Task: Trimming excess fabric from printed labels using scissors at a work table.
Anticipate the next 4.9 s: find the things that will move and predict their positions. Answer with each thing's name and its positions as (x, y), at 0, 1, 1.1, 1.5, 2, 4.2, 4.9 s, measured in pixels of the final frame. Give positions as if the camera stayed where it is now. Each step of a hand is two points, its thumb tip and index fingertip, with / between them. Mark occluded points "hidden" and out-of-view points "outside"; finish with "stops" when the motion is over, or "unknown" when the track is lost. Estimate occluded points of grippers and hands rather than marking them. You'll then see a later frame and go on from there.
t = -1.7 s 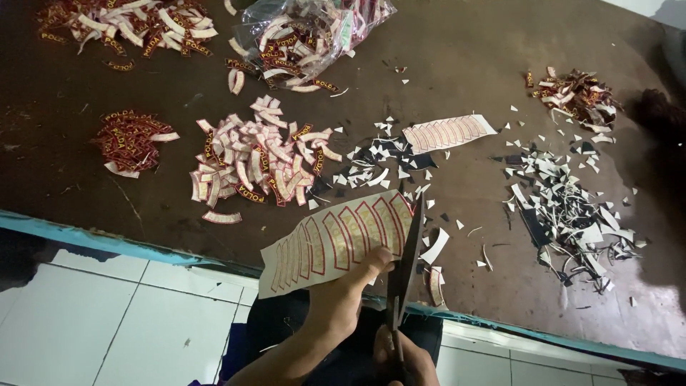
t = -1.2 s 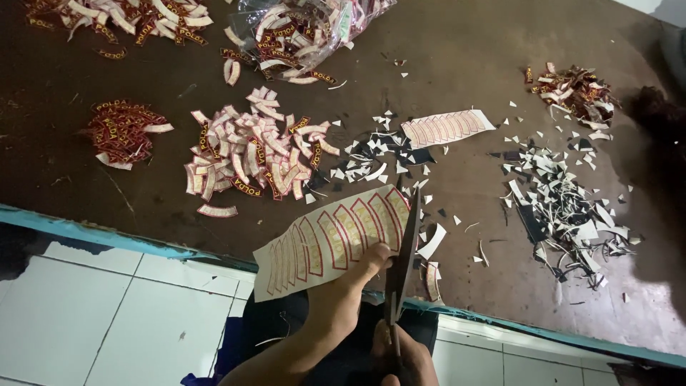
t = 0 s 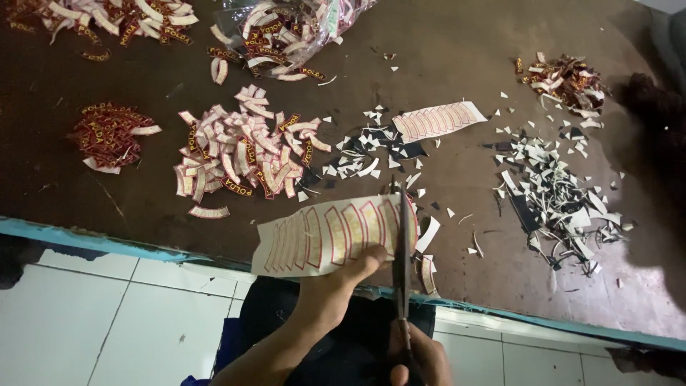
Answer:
large dark metal scissors: (402, 289) (416, 289) (416, 289) (416, 285) (416, 280) (399, 299) (400, 285)
white fabric strip of red-outlined curved labels: (332, 236) (351, 240) (354, 241) (351, 237) (348, 235) (337, 221) (341, 225)
left hand: (385, 251)/(363, 259) (395, 269)/(387, 261) (394, 268)/(393, 258) (390, 267)/(390, 261) (388, 267)/(387, 264) (396, 248)/(375, 220) (393, 249)/(383, 229)
right hand: (396, 357)/(395, 359) (410, 359)/(408, 355) (407, 356)/(407, 356) (408, 356)/(416, 359) (406, 345)/(414, 348) (374, 336)/(374, 348) (383, 349)/(384, 349)

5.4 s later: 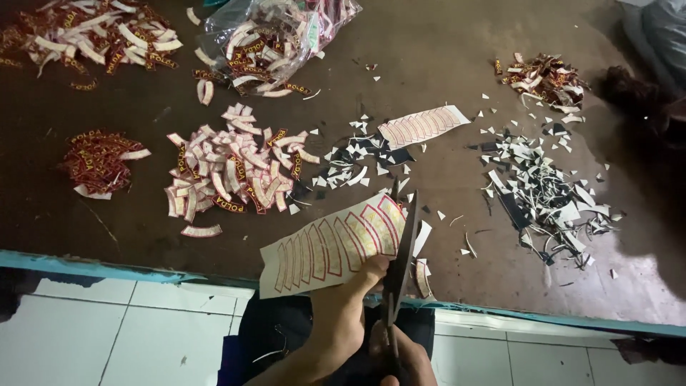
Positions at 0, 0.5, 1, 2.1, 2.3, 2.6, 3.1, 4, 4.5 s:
left hand: (383, 259)/(370, 250) (382, 259)/(384, 269) (383, 260)/(374, 269) (387, 267)/(384, 269) (383, 266)/(387, 266) (381, 269)/(381, 268) (368, 270)/(367, 265) (374, 266)/(361, 263) (375, 266)/(368, 258)
right hand: (391, 368)/(380, 361) (390, 363)/(382, 361) (390, 366)/(382, 360) (389, 367)/(391, 365) (388, 369)/(393, 366) (389, 366)/(393, 366) (382, 367)/(400, 374) (392, 366)/(396, 363) (391, 363)/(401, 363)

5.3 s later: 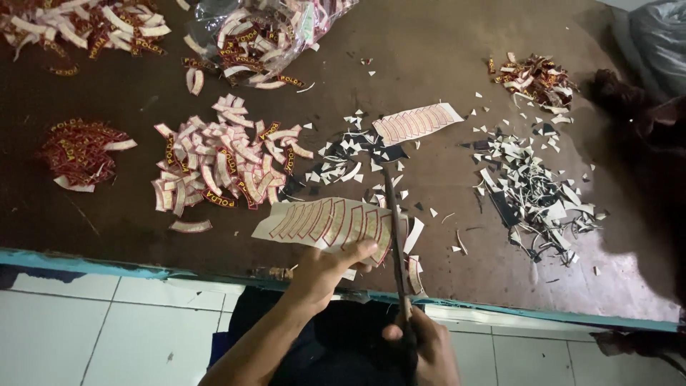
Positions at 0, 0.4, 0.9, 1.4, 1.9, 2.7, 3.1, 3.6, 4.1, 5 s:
large dark metal scissors: (401, 277) (406, 281) (375, 295) (378, 292) (382, 289) (389, 293) (393, 288) (397, 287) stops
white fabric strip of red-outlined curved labels: (328, 225) (309, 215) (302, 228) (309, 236) (311, 236) (312, 234) (316, 239) (318, 233) (321, 239) (323, 240)
left hand: (370, 250)/(372, 251) (347, 224)/(350, 223) (359, 242)/(342, 225) (368, 251)/(346, 234) (371, 253)/(360, 247) (367, 253)/(352, 260) (373, 259)/(357, 264) (370, 256)/(357, 262) (372, 270)/(358, 277) (373, 272)/(359, 277)
right hand: (383, 324)/(396, 336) (388, 323)/(392, 331) (362, 348)/(357, 338) (375, 361)/(370, 358) (374, 357)/(376, 359) (381, 360)/(388, 365) (383, 357)/(385, 357) (384, 355)/(395, 364) (391, 353)/(394, 350) (395, 358)/(395, 352)

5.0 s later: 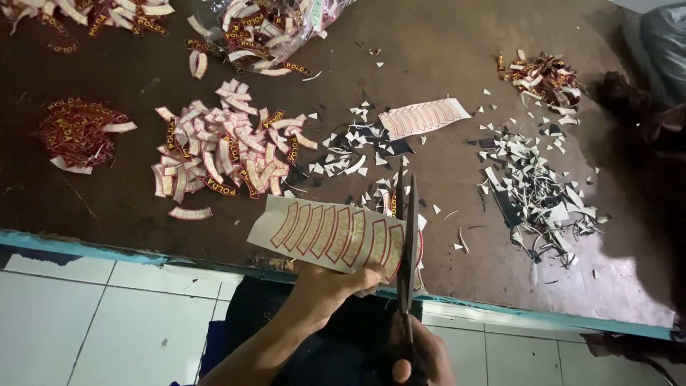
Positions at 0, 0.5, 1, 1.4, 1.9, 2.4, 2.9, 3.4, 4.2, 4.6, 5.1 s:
white fabric strip of red-outlined curved labels: (330, 236) (338, 234) (340, 235) (338, 236) (339, 236) (343, 233) (343, 232) (341, 232) (322, 222) (321, 223) (305, 214)
left hand: (380, 270)/(366, 274) (383, 273)/(371, 267) (386, 271)/(372, 272) (385, 269)/(379, 265) (379, 271)/(375, 264) (381, 271)/(376, 259) (380, 270)/(378, 263) (377, 267)/(372, 255) (370, 256)/(362, 244) (367, 256)/(358, 240) (341, 237)/(337, 225)
right hand: (399, 358)/(396, 351) (405, 359)/(394, 353) (407, 359)/(396, 352) (401, 355)/(402, 353) (395, 349)/(407, 355) (411, 358)/(406, 354) (407, 344)/(409, 351) (397, 333)/(407, 347) (399, 337)/(392, 339) (390, 333)/(394, 340) (403, 341)/(395, 339)

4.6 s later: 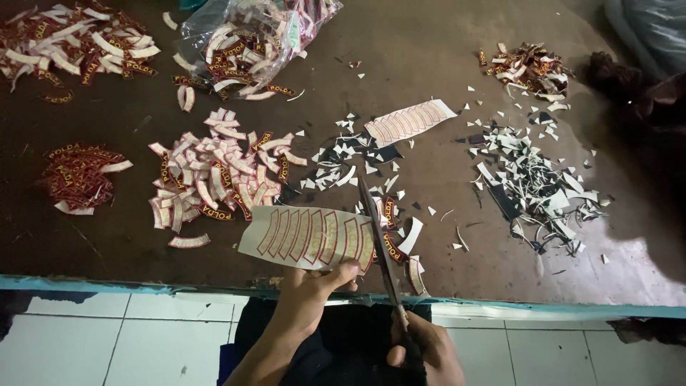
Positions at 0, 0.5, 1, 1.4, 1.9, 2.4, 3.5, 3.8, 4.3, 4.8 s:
large dark metal scissors: (389, 284) (403, 282) (370, 301) (365, 293) (363, 293) (365, 290) (372, 291) (377, 287) stops
white fabric strip of red-outlined curved labels: (308, 238) (292, 231) (288, 234) (295, 239) (292, 243) (292, 243) (298, 238) (304, 241) (313, 238) (312, 247)
left hand: (355, 266)/(345, 251) (329, 250)/(324, 238) (340, 244)/(321, 226) (347, 252)/(331, 238) (349, 256)/(345, 240) (345, 248)/(315, 221) (345, 251)/(339, 268) (352, 256)/(340, 274) (356, 255)/(344, 263) (369, 252)/(345, 261)
right hand: (386, 340)/(394, 347) (400, 348)/(397, 346) (370, 368)/(367, 366) (364, 359)/(362, 362) (362, 362)/(362, 363) (365, 366)/(363, 361) (362, 359)/(377, 362) (373, 358)/(382, 355) (378, 350)/(390, 358) (387, 355)/(387, 355)

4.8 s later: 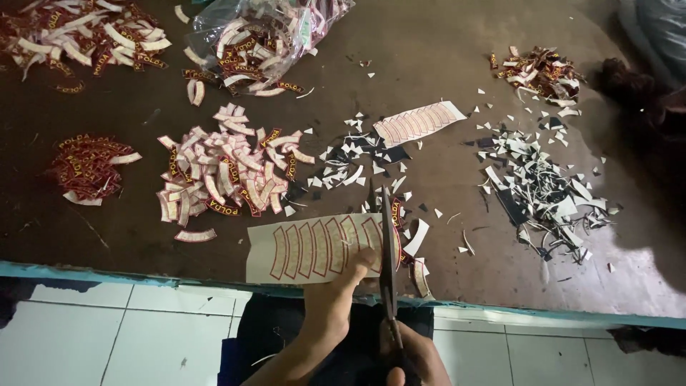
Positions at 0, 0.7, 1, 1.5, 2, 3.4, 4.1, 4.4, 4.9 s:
large dark metal scissors: (388, 292) (390, 290) (391, 293) (393, 287) (394, 289) (392, 285) (394, 292) (381, 301) (361, 299)
white fabric strip of red-outlined curved labels: (319, 249) (315, 244) (315, 245) (320, 247) (324, 242) (320, 242) (284, 225) (278, 233) (290, 237)
left hand: (377, 256)/(352, 265) (365, 256)/(347, 261) (368, 259)/(344, 258) (368, 259)/(364, 258) (367, 261)/(356, 268) (367, 261)/(355, 271) (312, 241)/(306, 244) (320, 243)/(321, 235) (337, 247)/(320, 231)
right hand: (393, 361)/(391, 360) (386, 358)/(402, 361) (393, 361)/(398, 360) (385, 353)/(401, 357) (401, 358)/(395, 355) (389, 349)/(405, 358) (386, 353)/(389, 356) (370, 365)/(365, 354) (357, 367)/(358, 368)

